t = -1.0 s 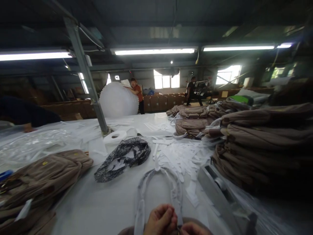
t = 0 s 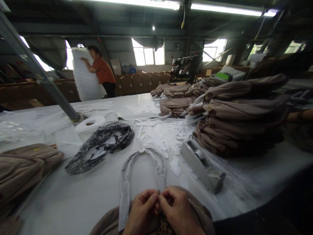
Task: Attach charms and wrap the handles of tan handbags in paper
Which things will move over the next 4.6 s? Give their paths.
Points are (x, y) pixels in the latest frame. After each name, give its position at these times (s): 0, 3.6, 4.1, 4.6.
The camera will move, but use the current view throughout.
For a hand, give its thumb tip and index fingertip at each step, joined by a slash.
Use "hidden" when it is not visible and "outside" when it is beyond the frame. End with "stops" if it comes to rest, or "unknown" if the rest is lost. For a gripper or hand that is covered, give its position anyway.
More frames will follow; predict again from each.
tan handbag with leopard charm: (242, 89) hidden (238, 104) (225, 95)
left hand: (158, 194)/(158, 195) (204, 84)/(193, 97) (232, 102)/(204, 100) (216, 107)/(196, 107)

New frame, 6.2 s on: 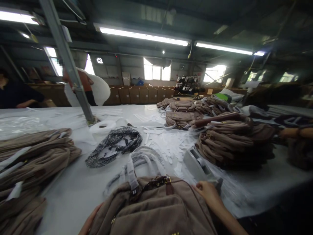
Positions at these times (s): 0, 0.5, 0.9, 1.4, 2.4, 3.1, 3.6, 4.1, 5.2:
tan handbag with leopard charm: (149, 210) (152, 210) (156, 207) (136, 214) (139, 216) (139, 218) (134, 218) stops
small white wrapping paper: hidden hidden (203, 179) (154, 162) (150, 186) (148, 189) (129, 196) (124, 198) (116, 213)
right hand: (195, 186)/(197, 193) (190, 183)/(192, 188) (205, 179)/(203, 178) (154, 164)/(153, 165) (151, 182)/(149, 187) (147, 188)/(145, 190) (129, 187)/(135, 194) (121, 198)/(122, 200) (119, 216)/(114, 225)

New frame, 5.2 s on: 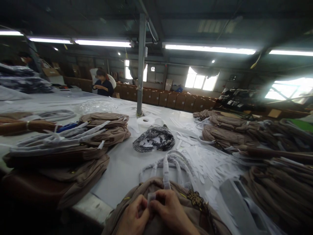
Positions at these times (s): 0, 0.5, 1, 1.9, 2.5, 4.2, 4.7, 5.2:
tan handbag with leopard charm: (164, 212) (161, 207) (159, 201) (165, 219) (165, 221) hidden hidden hidden
small white wrapping paper: (152, 198) (153, 200) (154, 203) (156, 199) (160, 198) hidden hidden hidden
piece of clear tape: hidden hidden hidden hidden hidden (274, 232) outside outside

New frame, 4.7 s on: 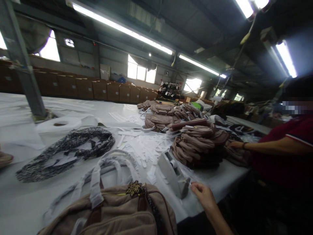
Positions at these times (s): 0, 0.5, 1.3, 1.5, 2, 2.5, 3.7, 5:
small white wrapping paper: hidden hidden (76, 228) (76, 228) (77, 230) outside outside (81, 234)
piece of clear tape: (190, 185) (183, 194) outside outside outside outside hidden hidden
right hand: (191, 184)/(190, 188) (182, 195)/(181, 197) outside outside outside outside outside outside

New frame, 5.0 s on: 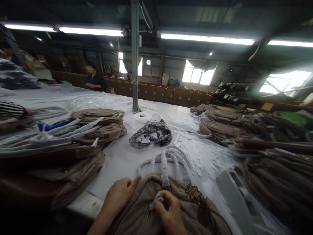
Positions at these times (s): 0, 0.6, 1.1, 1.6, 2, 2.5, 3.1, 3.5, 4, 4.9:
tan handbag with leopard charm: (162, 209) (168, 209) (167, 200) (167, 201) (166, 201) (158, 199) (154, 201) stops
small white wrapping paper: (159, 199) (159, 198) (156, 191) stops
small white wrapping paper: hidden hidden hidden (210, 188) (191, 169) (152, 167) (145, 173) (141, 175) stops
left hand: (137, 177)/(131, 193) (146, 178)/(142, 186) (146, 177)/(145, 171) unknown
right hand: (155, 200)/(157, 201) (157, 200)/(156, 202) (181, 183)/(180, 175) (212, 184)/(211, 185) (191, 169)/(189, 173) (149, 165)/(152, 166) (145, 175)/(146, 182) (147, 174)/(144, 166) (142, 178)/(140, 173) (145, 178)/(141, 181)

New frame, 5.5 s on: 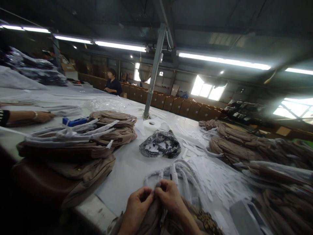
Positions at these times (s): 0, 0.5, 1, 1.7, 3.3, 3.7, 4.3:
tan handbag with leopard charm: (164, 220) (165, 221) (166, 223) hidden outside (171, 231) (167, 226)
piece of clear tape: hidden hidden hidden hidden outside (163, 198) (152, 192)
left hand: (156, 192)/(156, 195) (152, 205)/(159, 202) (156, 195)/(157, 198) unknown
right hand: (159, 191)/(156, 194) (155, 189)/(158, 196) (157, 186)/(158, 196) outside outside (166, 199)/(162, 206) (156, 193)/(153, 196)

